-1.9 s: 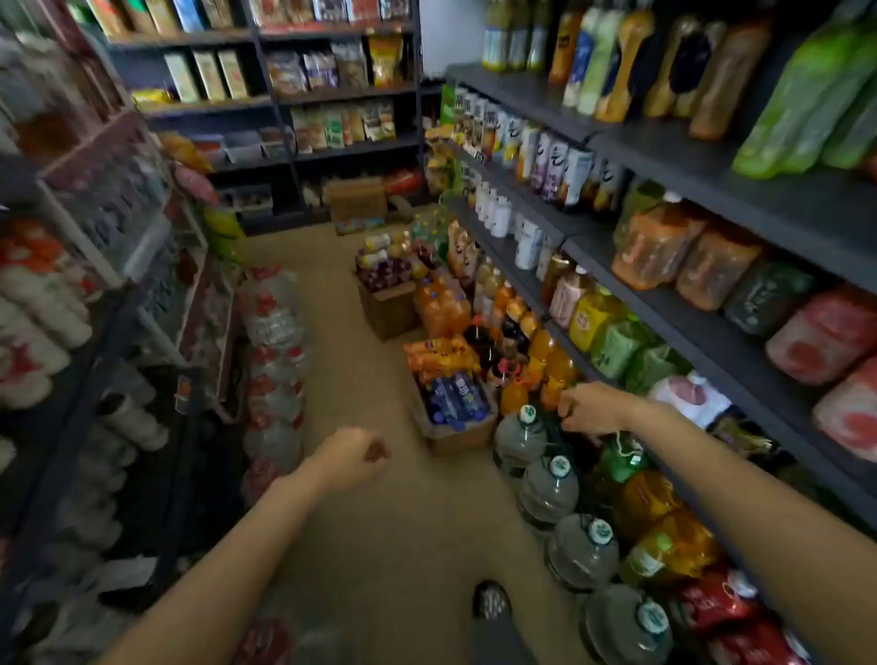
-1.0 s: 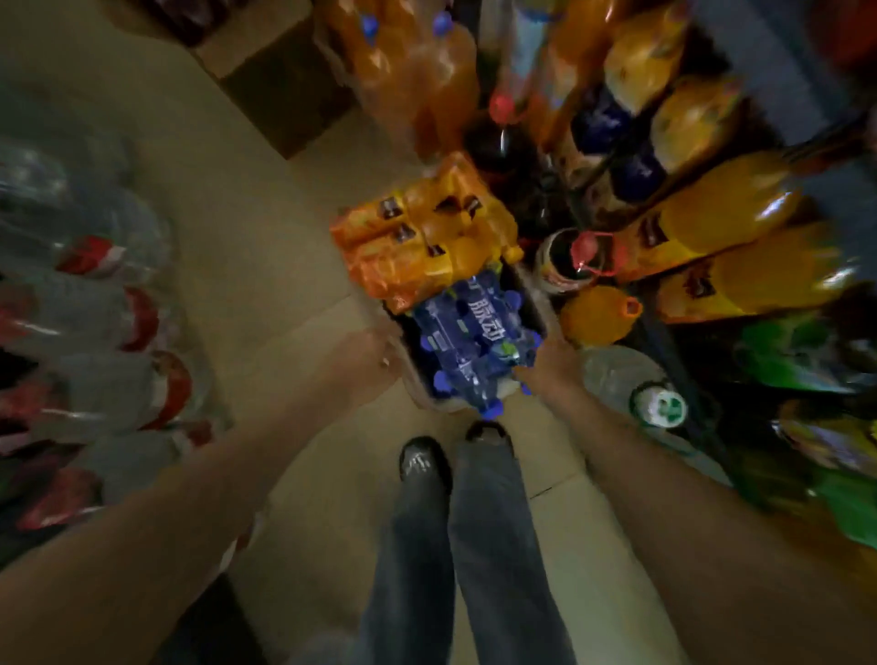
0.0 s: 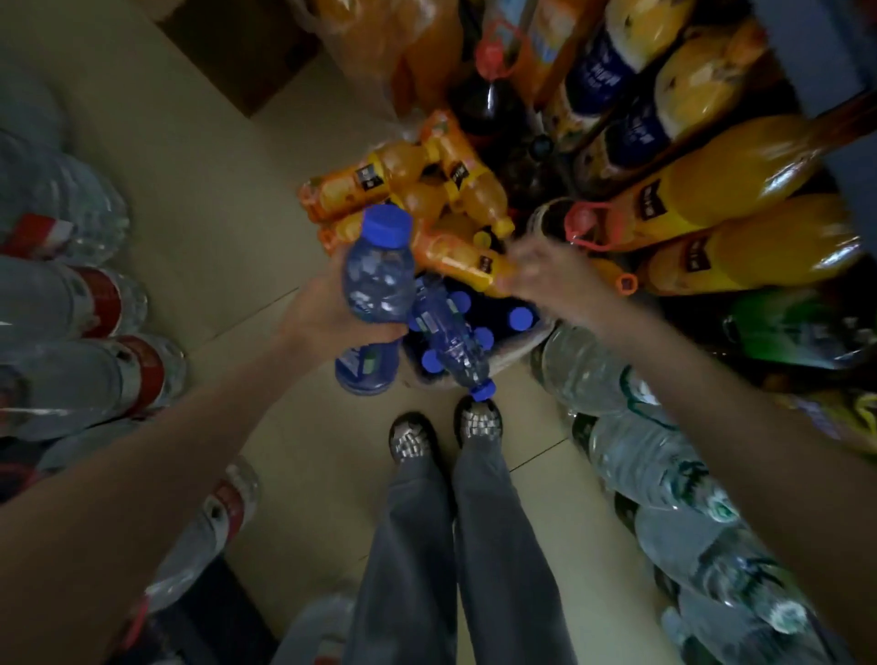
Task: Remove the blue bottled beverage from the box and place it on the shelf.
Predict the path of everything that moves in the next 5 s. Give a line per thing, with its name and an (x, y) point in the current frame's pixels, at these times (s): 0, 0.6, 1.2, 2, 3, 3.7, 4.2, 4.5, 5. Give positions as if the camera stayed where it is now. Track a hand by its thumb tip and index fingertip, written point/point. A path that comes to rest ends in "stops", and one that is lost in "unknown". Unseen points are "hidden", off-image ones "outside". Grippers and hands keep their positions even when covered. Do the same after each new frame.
blue sports drink bottle: (374, 299) (393, 303) (398, 159) hidden hidden hidden hidden hidden hidden
blue sports drink bottle: (451, 337) (461, 337) (613, 276) hidden hidden hidden hidden hidden hidden
orange juice bottle: (459, 261) (532, 293) stops
left hand: (398, 333)/(377, 256) (416, 337)/(389, 260) (473, 280)/(449, 51) unknown
right hand: (486, 286)/(499, 266) (476, 388)/(495, 358) (635, 294)/(718, 181) unknown

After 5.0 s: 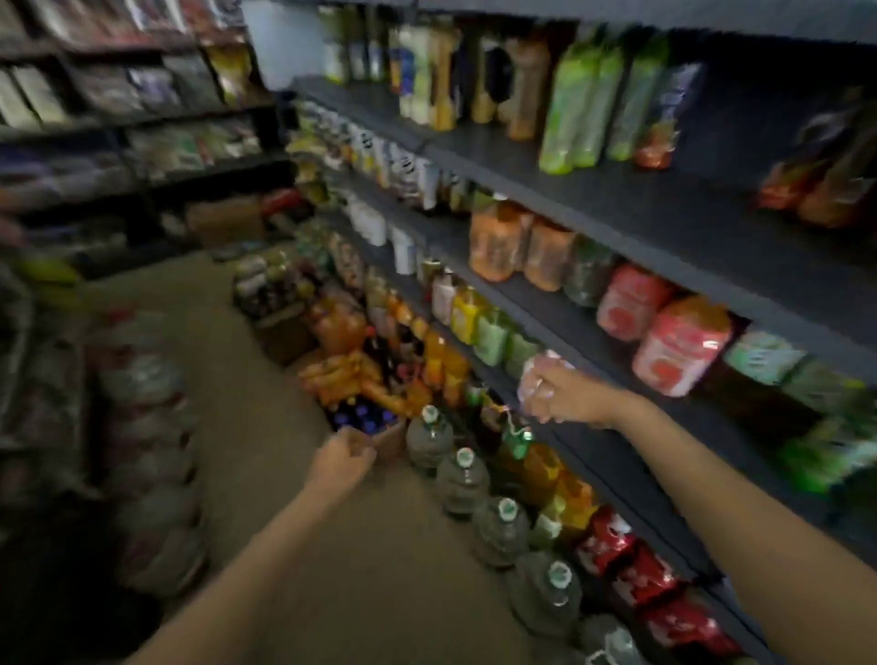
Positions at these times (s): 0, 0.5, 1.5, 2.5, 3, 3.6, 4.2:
blue sports drink bottle: (345, 415) (345, 415) (350, 419) (313, 331) (380, 168) outside outside
blue sports drink bottle: (372, 420) (372, 420) (372, 420) (342, 330) (446, 151) outside outside
left hand: (368, 455)/(368, 448) (264, 394)/(264, 389) (346, 424)/(354, 412) (318, 321)/(321, 313) (390, 149)/(405, 117) outside outside
right hand: (514, 413)/(523, 400) (376, 374)/(376, 374) (367, 429)/(370, 418) (344, 331)/(352, 322) (462, 94)/(480, 104) outside outside

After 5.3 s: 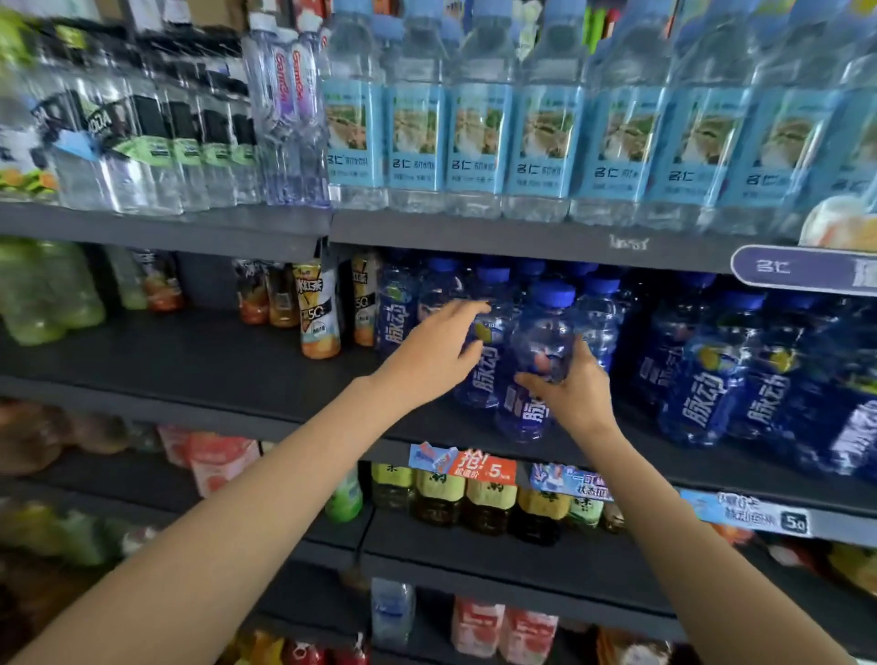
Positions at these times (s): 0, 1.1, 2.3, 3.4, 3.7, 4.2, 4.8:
left hand: (482, 332)/(491, 294) outside outside outside outside outside outside
right hand: (516, 373)/(562, 332) outside outside outside outside outside outside

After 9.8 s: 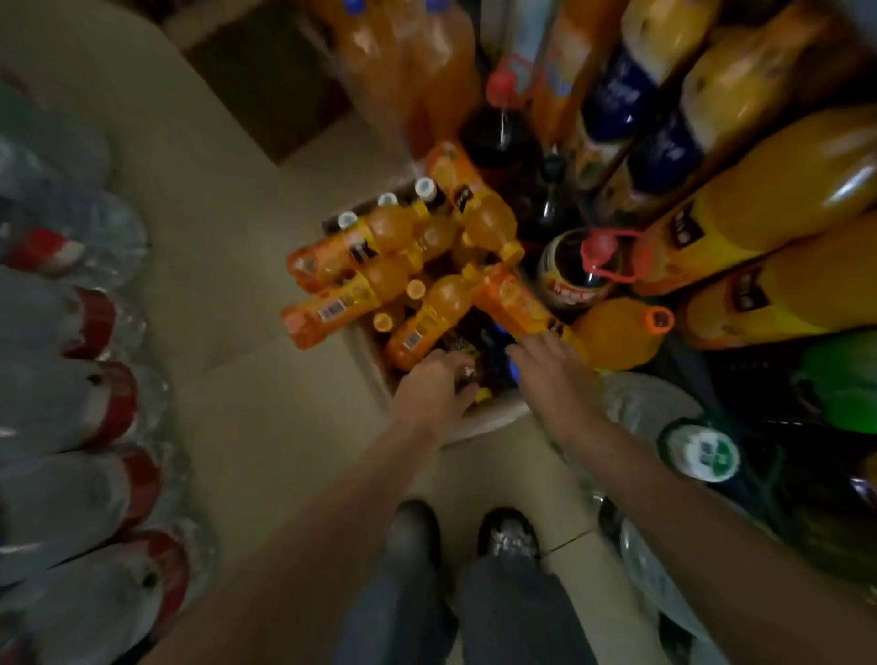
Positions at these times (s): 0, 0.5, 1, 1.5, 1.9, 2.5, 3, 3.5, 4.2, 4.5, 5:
blue sports drink bottle: (515, 367) (515, 367) (515, 367) (524, 364) (518, 349) (400, 356) (401, 292) hidden hidden hidden hidden
blue sports drink bottle: hidden (501, 315) (501, 315) (501, 315) (501, 315) (498, 323) (591, 308) hidden hidden hidden hidden
orange juice bottle: (523, 310) (515, 305) (460, 363) (459, 363) (468, 367) stops
left hand: (475, 379)/(473, 359) (458, 342)/(454, 319) (402, 374)/(400, 354) (458, 380)/(469, 356) (529, 401)/(516, 341) (428, 371)/(400, 312) (459, 336)/(403, 233) unknown
right hand: (529, 372)/(517, 362) (530, 354)/(548, 296) (464, 378)/(455, 359) (510, 367)/(539, 332) (502, 354)/(532, 331) (485, 324)/(502, 294) (583, 280)/(619, 225) unknown

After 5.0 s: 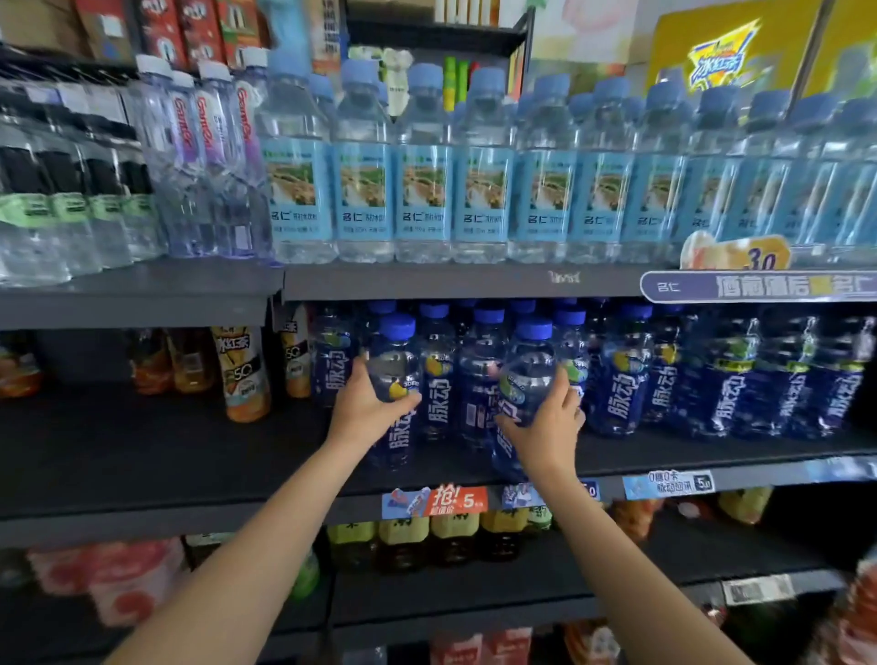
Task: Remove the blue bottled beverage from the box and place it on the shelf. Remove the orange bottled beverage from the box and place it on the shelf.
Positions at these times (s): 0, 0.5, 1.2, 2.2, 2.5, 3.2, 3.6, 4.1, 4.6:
blue sports drink bottle: (393, 391) (393, 387) (379, 422) hidden hidden hidden hidden hidden hidden
blue sports drink bottle: (523, 399) (527, 385) (416, 407) hidden hidden hidden hidden hidden hidden
left hand: (420, 395)/(367, 349) (411, 437)/(366, 416) outside unknown
right hand: (500, 412)/(559, 365) (506, 431)/(546, 407) (154, 578)/(157, 533) outside outside outside outside outside unknown

